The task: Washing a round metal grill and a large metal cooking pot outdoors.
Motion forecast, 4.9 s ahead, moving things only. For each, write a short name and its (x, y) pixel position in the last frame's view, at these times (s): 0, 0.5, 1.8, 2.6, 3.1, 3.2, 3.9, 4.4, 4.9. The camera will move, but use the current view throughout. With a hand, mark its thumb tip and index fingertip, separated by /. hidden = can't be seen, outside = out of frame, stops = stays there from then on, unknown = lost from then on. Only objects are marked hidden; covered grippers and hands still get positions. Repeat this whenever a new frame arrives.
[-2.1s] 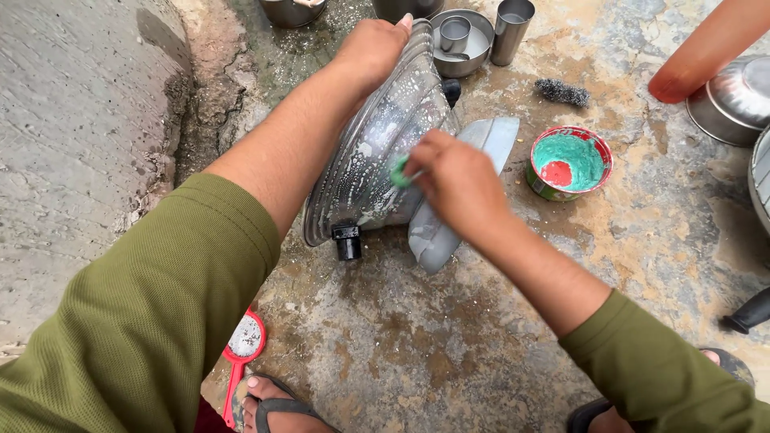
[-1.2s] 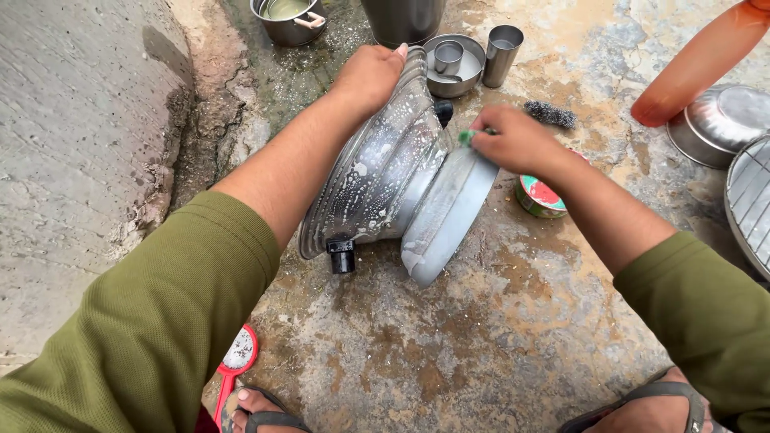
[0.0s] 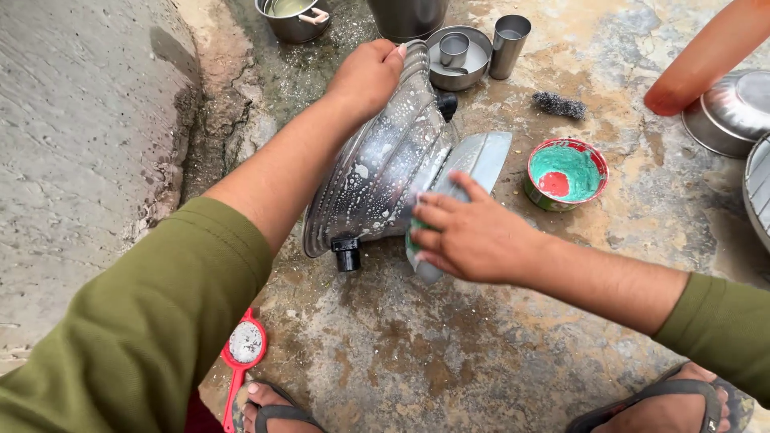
large metal pot with black handles: (395, 171) (389, 176) (396, 168) (396, 178) (396, 178) (396, 176) (407, 161) stops
green scrub pad: (415, 233) (435, 177) (466, 136) (457, 147) (456, 142) (456, 141) (456, 135) (440, 122) (448, 123)
left hand: (401, 48)/(397, 60) (396, 53)/(393, 68) (421, 68)/(400, 87) (409, 68)/(398, 82) (408, 65)/(397, 79) (408, 65)/(399, 78) (408, 63)/(400, 82) (405, 60)/(398, 78) (403, 56)/(394, 85)
right hand: (421, 257)/(419, 232) (436, 169)/(437, 163) (461, 154)/(460, 142) (468, 146)/(469, 149) (429, 190)/(431, 169) (428, 202)/(421, 185) (456, 117)/(456, 113) (441, 120)/(461, 95) (450, 120)/(454, 111)

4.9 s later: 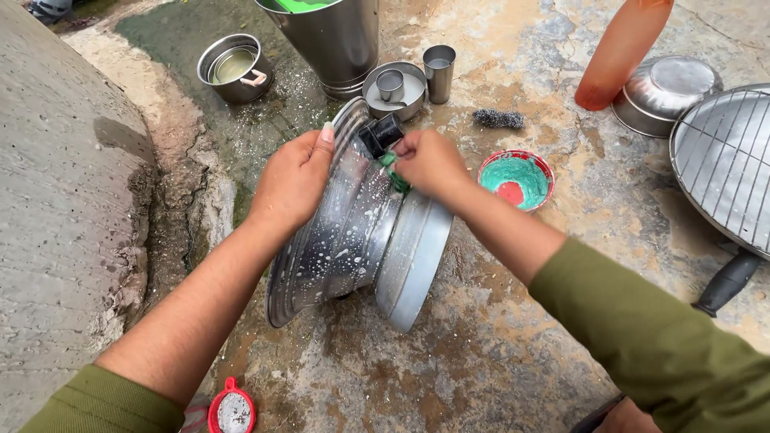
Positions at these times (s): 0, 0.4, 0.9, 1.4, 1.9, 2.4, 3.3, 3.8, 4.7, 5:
green scrub pad: (393, 172) (338, 216) (313, 218) (320, 197) (301, 237) (360, 142) (365, 159) (370, 143) (350, 158) (354, 146)
left hand: (327, 129)/(328, 153) (310, 117)/(323, 168) (300, 114)/(327, 111) (296, 109)/(338, 109) (301, 107)/(338, 110) (325, 130)/(339, 115) (318, 138)/(326, 126) (340, 164)/(332, 133) (317, 107)/(336, 134) (320, 109)/(337, 136)
right hand: (394, 168)/(397, 159) (344, 204)/(334, 187) (328, 236)/(314, 215) (319, 201)/(318, 186) (312, 241)/(309, 234) (364, 139)/(364, 123) (364, 153)/(366, 139) (374, 121)/(378, 120) (358, 135)/(364, 126) (362, 130)/(369, 116)

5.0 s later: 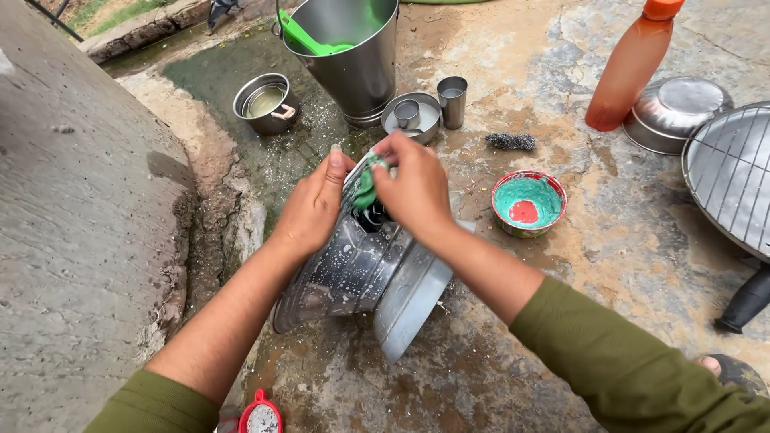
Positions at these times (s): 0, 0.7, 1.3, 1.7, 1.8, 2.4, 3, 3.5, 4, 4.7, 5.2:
large metal pot with black handles: (363, 257) (365, 247) (371, 251) (368, 261) (366, 259) (364, 261) (364, 261) (360, 266) (362, 271) stops
green scrub pad: (367, 183) (398, 164) (409, 186) (409, 239) (400, 246) (407, 225) (415, 202) (379, 200) (431, 213) (440, 242) (396, 322)
left hand: (336, 154)/(352, 175) (343, 163)/(350, 174) (351, 159)/(353, 173) (354, 153)/(359, 167) (354, 154)/(358, 167) (347, 156)/(357, 172) (350, 154)/(353, 170) (352, 157)/(354, 174) (361, 160)/(352, 183) (376, 187)/(354, 180) (377, 185)/(357, 174)
right hand: (375, 168)/(381, 156) (398, 158)/(401, 149) (407, 186)/(405, 172) (410, 223)/(412, 213) (406, 231)/(409, 224) (371, 216)/(365, 207) (420, 203)/(417, 187) (389, 189)/(378, 182) (436, 202)/(425, 197) (444, 245)/(438, 238) (407, 325)/(393, 306)

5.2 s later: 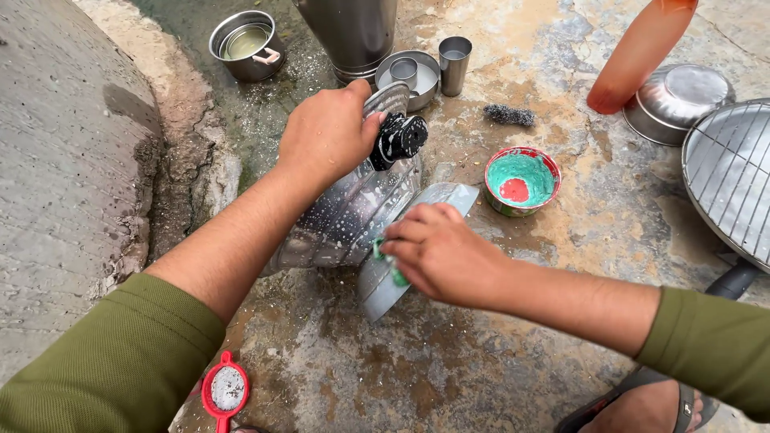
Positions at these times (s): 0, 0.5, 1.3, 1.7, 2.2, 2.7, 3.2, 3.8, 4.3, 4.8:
large metal pot with black handles: (361, 212) (359, 212) (353, 215) (364, 184) (349, 201) (354, 194) (365, 198) (355, 201) (340, 196) (348, 197)
green scrub pad: (390, 262) (442, 203) (446, 181) (436, 168) (390, 222) (394, 209) (422, 186) (444, 177) (355, 252) (410, 178)
left hand: (381, 116)/(359, 103) (376, 117)/(356, 106) (359, 127)/(347, 130) (322, 173)/(319, 163) (339, 123)/(324, 118) (356, 122)/(343, 114) (372, 129)/(357, 121) (344, 126)/(330, 117) (328, 121)/(316, 115) (336, 121)/(323, 116)
right hand: (401, 266)/(388, 246) (454, 203)/(443, 199) (453, 181)/(447, 184) (443, 163)/(443, 154) (396, 226)/(394, 217) (402, 210)/(403, 205) (439, 195)/(429, 192) (450, 187)/(444, 182) (388, 280)/(373, 255) (437, 173)/(437, 169)

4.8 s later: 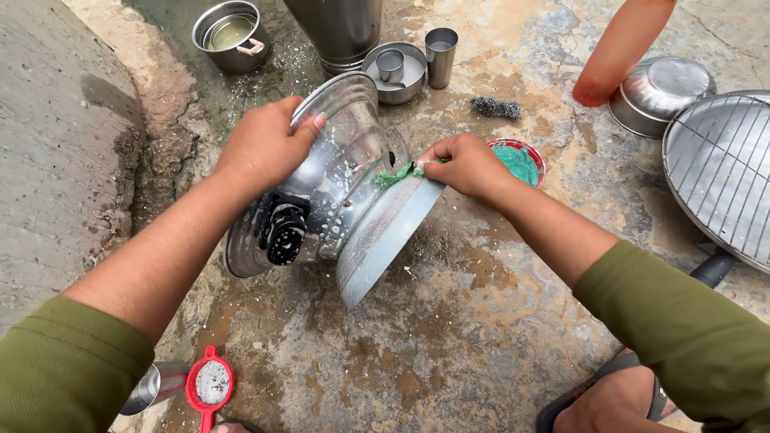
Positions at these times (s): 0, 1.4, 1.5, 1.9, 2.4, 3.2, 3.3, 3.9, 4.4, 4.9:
large metal pot with black handles: (334, 195) (333, 198) (337, 199) (333, 197) (336, 202) (340, 201) (336, 201) (334, 199) (355, 204) (352, 203)
green scrub pad: (397, 176) (380, 166) (374, 158) (349, 173) (295, 200) (303, 196) (323, 167) (311, 184) (424, 110) (422, 127)
left hand: (321, 119)/(308, 114) (330, 121)/(311, 118) (328, 120)/(309, 118) (323, 119)/(307, 121) (318, 97)/(326, 112) (323, 95)/(335, 90) (324, 97)/(337, 95) (328, 108)/(334, 105) (350, 124)/(354, 118) (323, 150)/(328, 140)
right hand: (424, 171)/(424, 166) (389, 156)/(393, 140) (376, 160)/(373, 141) (356, 163)/(357, 144) (318, 190)/(314, 174) (308, 192)/(308, 182) (334, 154)/(331, 144) (326, 164)/(327, 150) (426, 107)/(430, 99) (429, 115)/(421, 104)

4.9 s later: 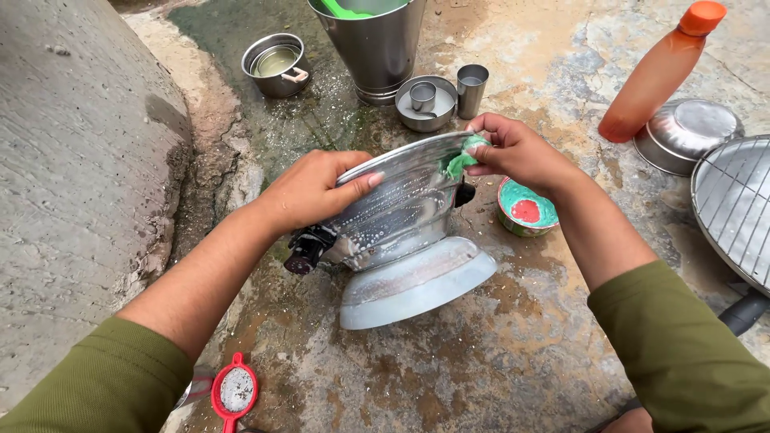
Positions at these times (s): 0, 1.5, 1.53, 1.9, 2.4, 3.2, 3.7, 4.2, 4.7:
large metal pot with black handles: (397, 226) (393, 230) (393, 230) (389, 238) (381, 229) (378, 233) (384, 236) (400, 242) (397, 245)
green scrub pad: (464, 158) (359, 233) (361, 237) (431, 183) (378, 245) (404, 220) (429, 219) (430, 253) (477, 221)
left hand: (380, 177)/(381, 167) (403, 133)/(398, 152) (406, 133)/(399, 152) (412, 138)/(400, 147) (386, 120)/(382, 132) (390, 131)/(383, 138) (400, 137)/(393, 147) (426, 142)/(417, 149) (423, 142)/(413, 149)
right hand: (471, 147)/(464, 136) (371, 244)/(361, 235) (371, 244)/(361, 237) (440, 178)/(434, 166) (387, 253)/(380, 241) (418, 217)/(413, 199) (438, 217)/(443, 205) (456, 257)/(451, 242) (485, 253)/(476, 230)

